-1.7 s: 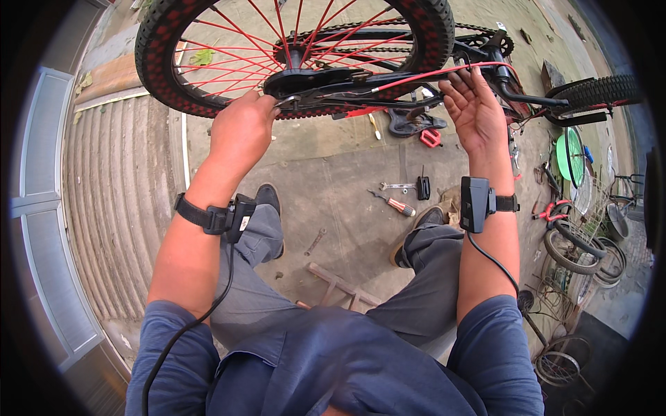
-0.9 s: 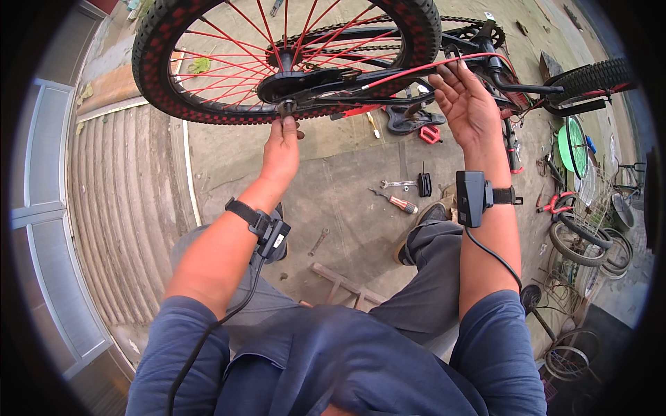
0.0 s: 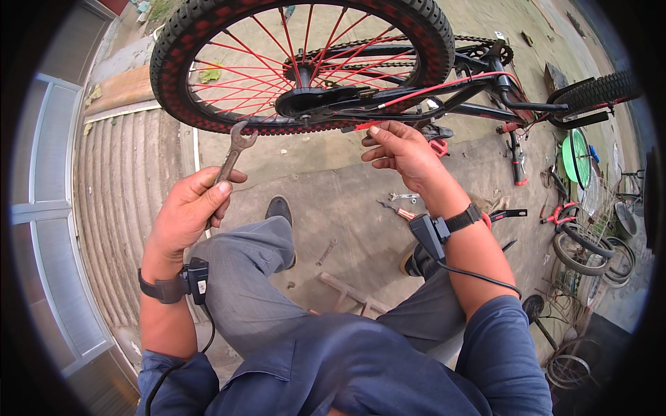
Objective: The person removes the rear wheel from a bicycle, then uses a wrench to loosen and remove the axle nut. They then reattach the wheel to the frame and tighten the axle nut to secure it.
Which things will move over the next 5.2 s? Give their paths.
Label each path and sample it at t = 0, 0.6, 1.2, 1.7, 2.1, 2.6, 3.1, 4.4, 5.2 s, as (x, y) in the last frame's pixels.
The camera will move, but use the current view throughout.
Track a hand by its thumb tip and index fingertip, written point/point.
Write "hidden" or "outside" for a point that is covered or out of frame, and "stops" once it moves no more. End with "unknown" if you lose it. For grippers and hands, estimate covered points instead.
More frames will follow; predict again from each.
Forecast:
open-end steel wrench: (228, 166) (151, 161) (122, 171) (177, 59) (230, 59) (272, 83) (280, 90) (295, 22) (283, 47)
left hand: (228, 182)/(241, 180) (143, 151)/(160, 162) (120, 165)/(130, 176) (165, 61)/(173, 65) (223, 58)/(229, 60) (266, 81)/(271, 84) (274, 90)/(281, 93) (299, 28)/(300, 31) (264, 48)/(277, 45)
right hand: (376, 126)/(372, 133) (302, 128)/(286, 140) (320, 161)/(314, 160) (323, 157)/(321, 156) (325, 155)/(322, 153) (315, 170)/(312, 168) (308, 172)/(309, 170) (312, 123)/(318, 123) (313, 123)/(325, 118)

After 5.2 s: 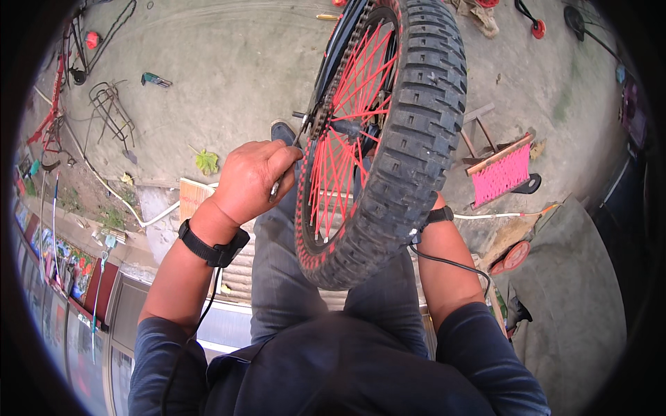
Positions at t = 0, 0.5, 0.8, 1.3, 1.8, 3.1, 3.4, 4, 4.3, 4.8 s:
open-end steel wrench: (292, 149) (273, 78) (276, 113) (277, 117) hidden (279, 115) (279, 118) (280, 114) (279, 112) hidden
left hand: (289, 168)/(296, 158) (284, 65)/(283, 73) (293, 106)/(296, 111) (295, 107)/(296, 117) (287, 120)/(298, 106) (296, 108)/(299, 113) (292, 106)/(296, 116) (302, 112)/(303, 113) (297, 107)/(298, 112) (291, 115)/(300, 105)
right hand: (392, 151)/(385, 132) (393, 148)/(384, 128) (384, 143)/(382, 129) (372, 127)/(366, 133) (367, 128)/(361, 132) (378, 131)/(371, 133) (388, 134)/(379, 131) (389, 132)/(379, 134) (382, 134)/(375, 138) (373, 123)/(365, 129)

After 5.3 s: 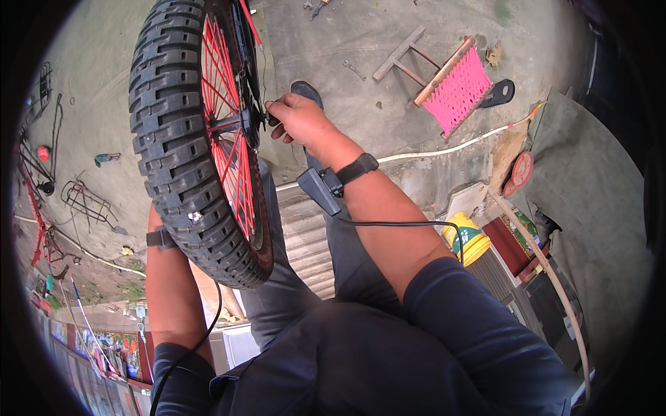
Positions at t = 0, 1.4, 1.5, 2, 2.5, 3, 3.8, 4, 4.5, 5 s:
open-end steel wrench: hidden hidden hidden hidden hidden hidden hidden (183, 137) (190, 132) (199, 130)
left hand: (191, 136)/(198, 132) (191, 129)/(197, 150) (191, 130)/(198, 152) (191, 128)/(198, 153) (186, 132)/(192, 150) (188, 144)/(195, 145) (187, 137)/(196, 127) (193, 128)/(199, 132) (204, 124)/(209, 129) (213, 123)/(218, 131)
right hand: (267, 112)/(268, 113) (267, 111)/(268, 115) (268, 110)/(268, 112) (266, 117)/(269, 113) (270, 110)/(269, 113) (269, 112)/(268, 111) (273, 112)/(271, 113) (279, 110)/(276, 112) (290, 109)/(285, 100) (300, 104)/(293, 104)

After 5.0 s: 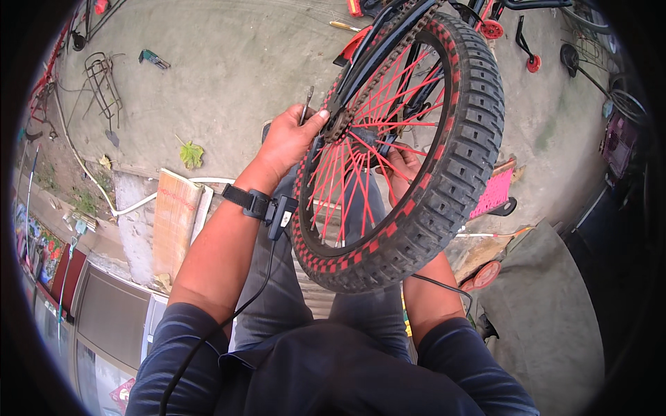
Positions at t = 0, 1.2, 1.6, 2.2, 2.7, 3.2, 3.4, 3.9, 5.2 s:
open-end steel wrench: (305, 109) outside outside outside outside outside outside outside (349, 57)
red-spoked bicycle wheel with sprocket: (393, 151) (393, 151) (435, 138) (412, 128) (408, 127) (409, 128) (410, 126) (412, 122) (418, 138)
bicycle chain: (375, 75) (405, 26) (408, 18) (403, 14) (402, 12) (401, 13) (401, 14) (397, 17) (381, 47)
left hand: (326, 114)/(320, 123) (403, 22)/(387, 14) outside outside outside outside outside outside (356, 77)/(339, 72)
right hand: (393, 148)/(386, 143) (398, 170)/(395, 157) (371, 278)/(434, 193) (329, 256)/(419, 221) (324, 260)/(412, 223) (323, 259)/(414, 222) (323, 259)/(417, 223) (327, 256)/(420, 218) (350, 250)/(424, 195)

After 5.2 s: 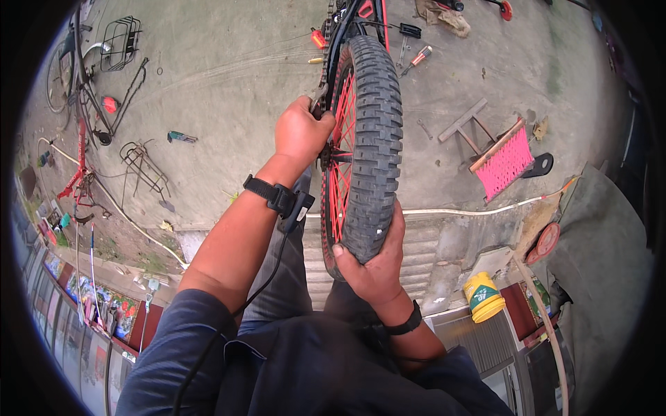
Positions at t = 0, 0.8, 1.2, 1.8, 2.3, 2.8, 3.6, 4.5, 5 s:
open-end steel wrench: (315, 102) (311, 186) (277, 159) (269, 153) (292, 151) hidden hidden hidden (295, 210)
red-spoked bicycle wheel with sprocket: (362, 156) (363, 159) (363, 158) (363, 159) (360, 158) (349, 156) (327, 173) (354, 214) (346, 220)
bicycle chain: (323, 94) (322, 115) (303, 92) (319, 23) hidden hidden hidden hidden hidden
left hand: (326, 115)/(314, 116) (322, 194)/(314, 189) (287, 166)/(279, 165) (283, 162)/(284, 159) (307, 156)/(311, 157) (301, 160)/(306, 155) (299, 167)/(307, 176) (324, 217)/(324, 225) (308, 213)/(313, 212)
right hand: (339, 248)/(390, 194) (342, 244)/(391, 191) (342, 245)/(393, 192) (341, 246)/(390, 196) (335, 259)/(376, 209) (321, 256)/(372, 201) (316, 274)/(353, 219) (353, 308)/(385, 250) (356, 312)/(391, 267)

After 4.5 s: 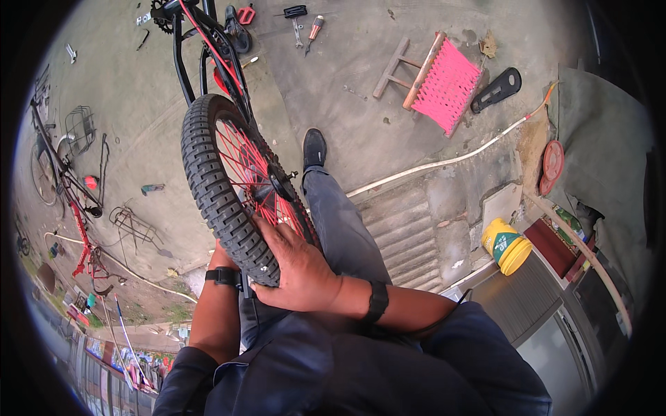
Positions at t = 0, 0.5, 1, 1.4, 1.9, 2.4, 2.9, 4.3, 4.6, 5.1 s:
open-end steel wrench: hidden (233, 210) (241, 208) (249, 205) (260, 202) (280, 118) (302, 26) (347, 31) stops
red-spoked bicycle wheel with sprocket: (248, 190) (259, 201) (307, 212) (341, 221) (506, 170) outside hidden outside outside outside
left hand: (240, 206)/(243, 214) (244, 211)/(251, 209) (260, 224)/(264, 221) (280, 219)/(288, 223) (275, 199)/(281, 201) (294, 119)/(284, 125) (307, 19)/(301, 25) (336, 17)/(328, 18) outside outside
right hand: (259, 283)/(261, 211) (276, 291)/(285, 230) (347, 298)/(334, 240) (415, 304)/(387, 256) (536, 250)/(533, 171) outside unknown

